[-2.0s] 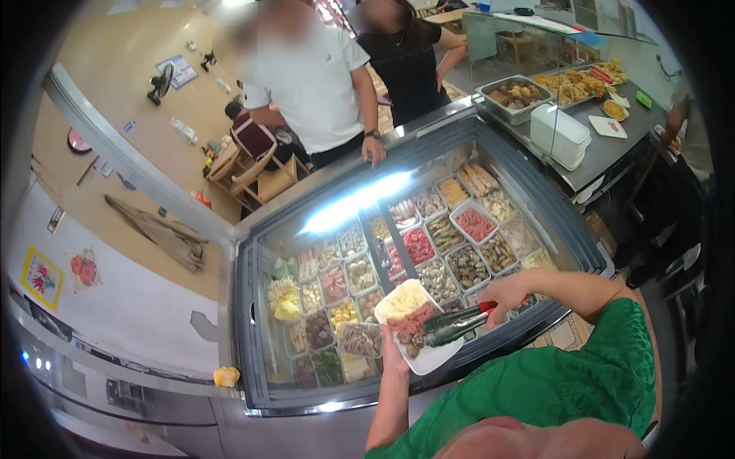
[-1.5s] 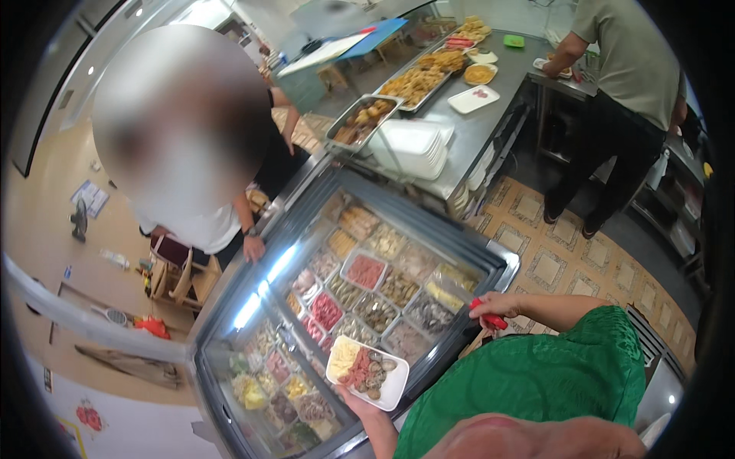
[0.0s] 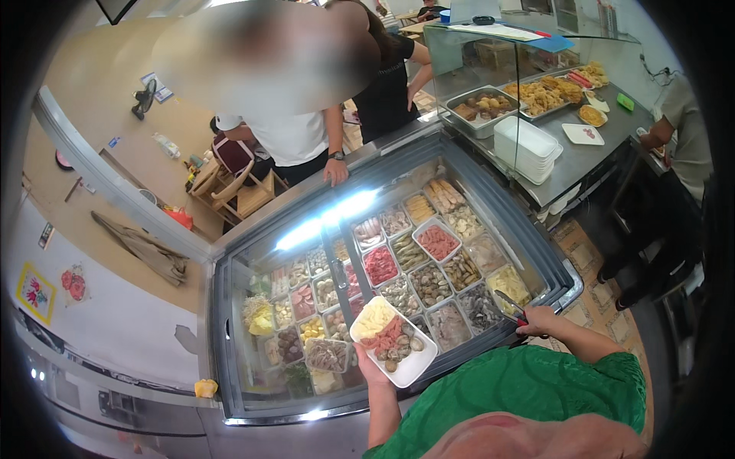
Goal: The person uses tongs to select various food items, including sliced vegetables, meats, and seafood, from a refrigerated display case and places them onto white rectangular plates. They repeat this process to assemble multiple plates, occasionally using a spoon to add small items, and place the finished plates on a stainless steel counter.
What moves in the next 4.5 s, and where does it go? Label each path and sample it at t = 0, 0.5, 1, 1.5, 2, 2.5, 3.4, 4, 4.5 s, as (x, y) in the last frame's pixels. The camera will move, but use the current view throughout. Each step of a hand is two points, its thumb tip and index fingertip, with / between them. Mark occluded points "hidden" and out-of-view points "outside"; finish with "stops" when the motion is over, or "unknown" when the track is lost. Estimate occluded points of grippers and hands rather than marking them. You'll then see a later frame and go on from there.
white rectangular plate of sliced vegetables, meat and shellfish: (393, 341) (391, 336) (392, 342) (411, 368) (396, 371) (362, 408) (321, 385) (327, 377) (326, 381)
metal tongs with red handles: (513, 311) (507, 308) (509, 318) (515, 316) (498, 316) (453, 335) (478, 322) stops
left hand: (355, 341)/(373, 322) (356, 337)/(376, 316) (356, 343)/(374, 323) (362, 365)/(379, 343) (363, 390)/(376, 367) (331, 422)/(336, 401) (285, 392)/(298, 372) stops
right hand: (516, 332)/(528, 315) (516, 327)/(526, 307) (515, 337)/(527, 316) (527, 337)/(536, 318) (519, 332)/(519, 310) (468, 352)/(472, 341) (478, 344)/(488, 332) stops

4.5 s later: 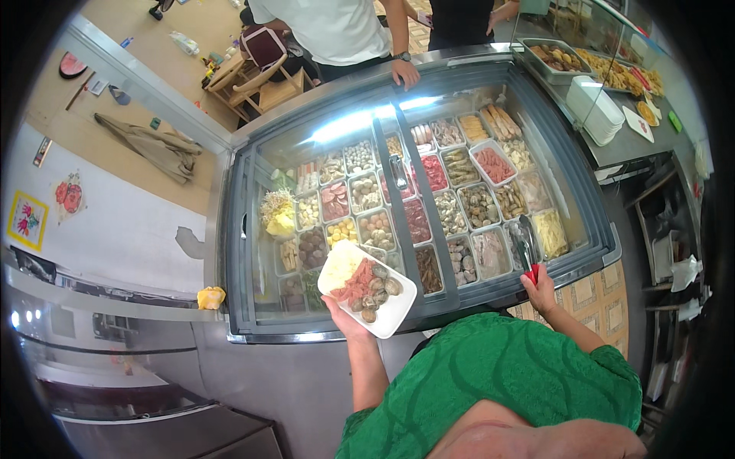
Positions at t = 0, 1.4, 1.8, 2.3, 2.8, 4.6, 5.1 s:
white rectangular plate of sliced vegetables, meat and shellfish: (367, 288) (452, 276) (445, 296) (447, 316) (440, 311) (609, 190) (660, 180)
metal tongs with red handles: (527, 252) (539, 232) (529, 260) (533, 261) (529, 262) hidden hidden
left hand: (323, 296)/(341, 270) (413, 283)/(424, 257) (408, 313)/(417, 284) (412, 330)/(418, 304) (405, 327)/(409, 302) (603, 167)/(605, 169) (657, 158)/(658, 165)
right hand: (523, 279)/(534, 268) (547, 255)/(548, 246) (542, 283)/(542, 272) (545, 281)/(546, 269) (545, 280)/(543, 266) (630, 212)/(627, 207) (683, 189)/(682, 190)

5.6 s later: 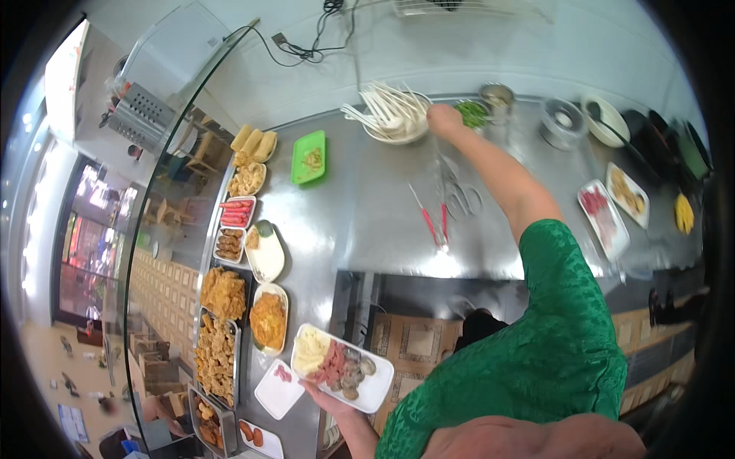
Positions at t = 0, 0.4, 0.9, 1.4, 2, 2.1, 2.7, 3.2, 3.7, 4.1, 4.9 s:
white rectangular plate of sliced vegetables, meat and shellfish: (341, 367) (359, 388) outside outside outside outside outside stops
white long-handled spoon: hidden hidden (332, 206) outside outside outside outside outside outside outside outside
left hand: (302, 377)/(313, 348) (326, 416)/(334, 390) unknown
right hand: (431, 120)/(430, 119) (405, 109)/(402, 103) (297, 178)/(297, 183) outside outside outside outside outside outside outside outside

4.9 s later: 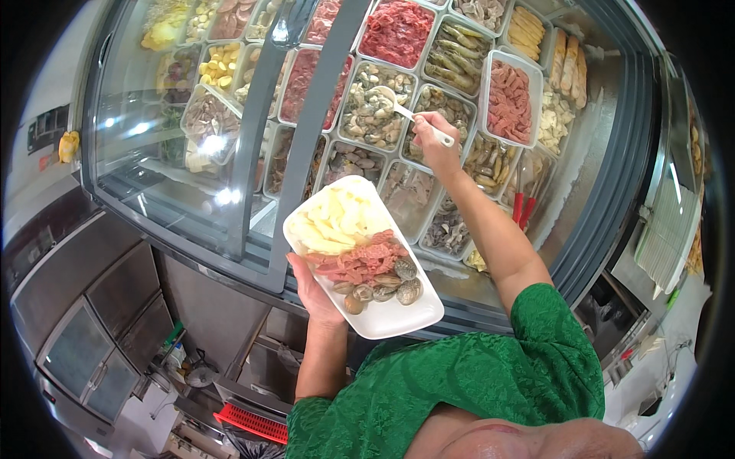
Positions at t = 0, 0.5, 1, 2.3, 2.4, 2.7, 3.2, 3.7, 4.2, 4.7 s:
white rectangular plate of sliced vegetables, meat and shellfish: (362, 258) (363, 253) (378, 242) (325, 259) (326, 260) (330, 259) (336, 257) (342, 232) (355, 204) (298, 246)
white long-handled spoon: (411, 116) (407, 112) (442, 100) (409, 123) (407, 123) (397, 130) (401, 124) (480, 136) (443, 311) (425, 131)
left hand: (285, 255)/(323, 217) (288, 250)/(325, 214) (305, 233)/(351, 201) (251, 273)/(279, 231) (253, 273)/(281, 232) unknown
right hand: (418, 119)/(414, 120) (413, 110)/(411, 113) (462, 97)/(454, 97) (409, 135)/(412, 133) (404, 135)/(407, 134) (399, 135)/(402, 135) (404, 119)/(402, 124) (520, 137)/(506, 137) (466, 341)/(462, 340) (422, 130)/(431, 129)

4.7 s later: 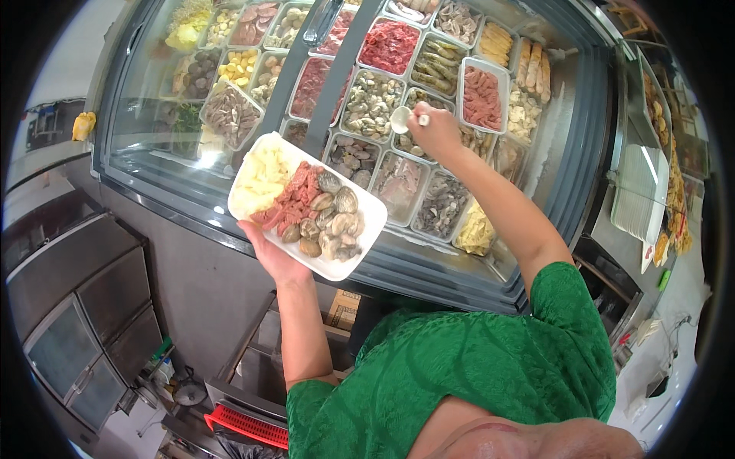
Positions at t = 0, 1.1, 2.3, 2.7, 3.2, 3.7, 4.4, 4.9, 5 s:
white rectangular plate of sliced vegetables, meat and shellfish: (307, 207) (335, 185) (386, 129) (493, 190) (564, 288) (557, 287) (526, 233) (549, 245) (563, 266)
white long-handled spoon: (412, 119) (458, 119) (493, 259) (570, 330) (580, 376) (581, 376) (601, 337) (610, 335) (613, 339)
left hand: (241, 221)/(266, 188) (266, 186)/(300, 153) (296, 88)/(378, 72) (473, 130)/(511, 135) (583, 267)/(594, 265) (568, 269)/(580, 263) (520, 195)/(549, 190) (549, 215)/(571, 210) (572, 242)/(590, 230)
right hand: (410, 118)/(417, 118) (490, 117)/(480, 119) (480, 293)/(487, 294) (554, 350)/(553, 344) (587, 383)/(578, 383) (587, 379)/(578, 381) (618, 342)/(601, 336) (632, 339)/(616, 338) (635, 344)/(620, 340)

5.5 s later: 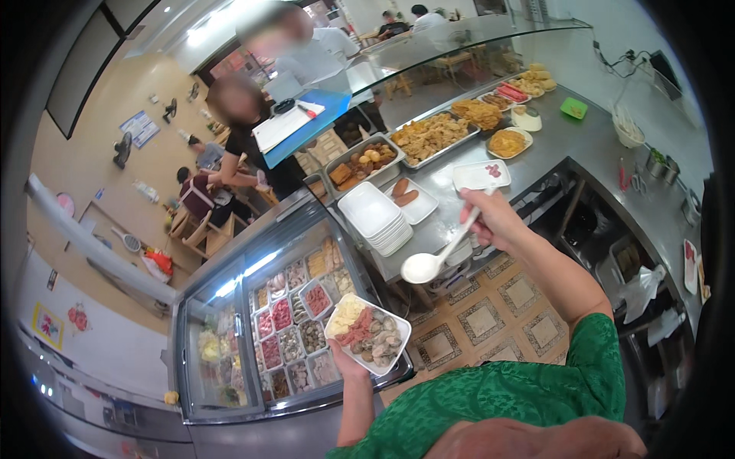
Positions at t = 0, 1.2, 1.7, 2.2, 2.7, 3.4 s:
white rectangular plate of sliced vegetables, meat and shellfish: (367, 334) (523, 214) (584, 180) (642, 184) (657, 201) (650, 191)
white long-handled spoon: (447, 249) (539, 275) (592, 241) (627, 235) (634, 235) (625, 233)
left hand: (328, 338)/(345, 317) (487, 194)/(507, 196) (549, 170)/(563, 177) (533, 197)/(540, 212) (534, 203)/(544, 216) (517, 220)/(528, 230)
right hand: (464, 190)/(466, 218) (545, 239)/(537, 245) (594, 222)/(590, 220) (637, 225)/(637, 223) (648, 224)/(649, 224) (643, 226)/(645, 226)

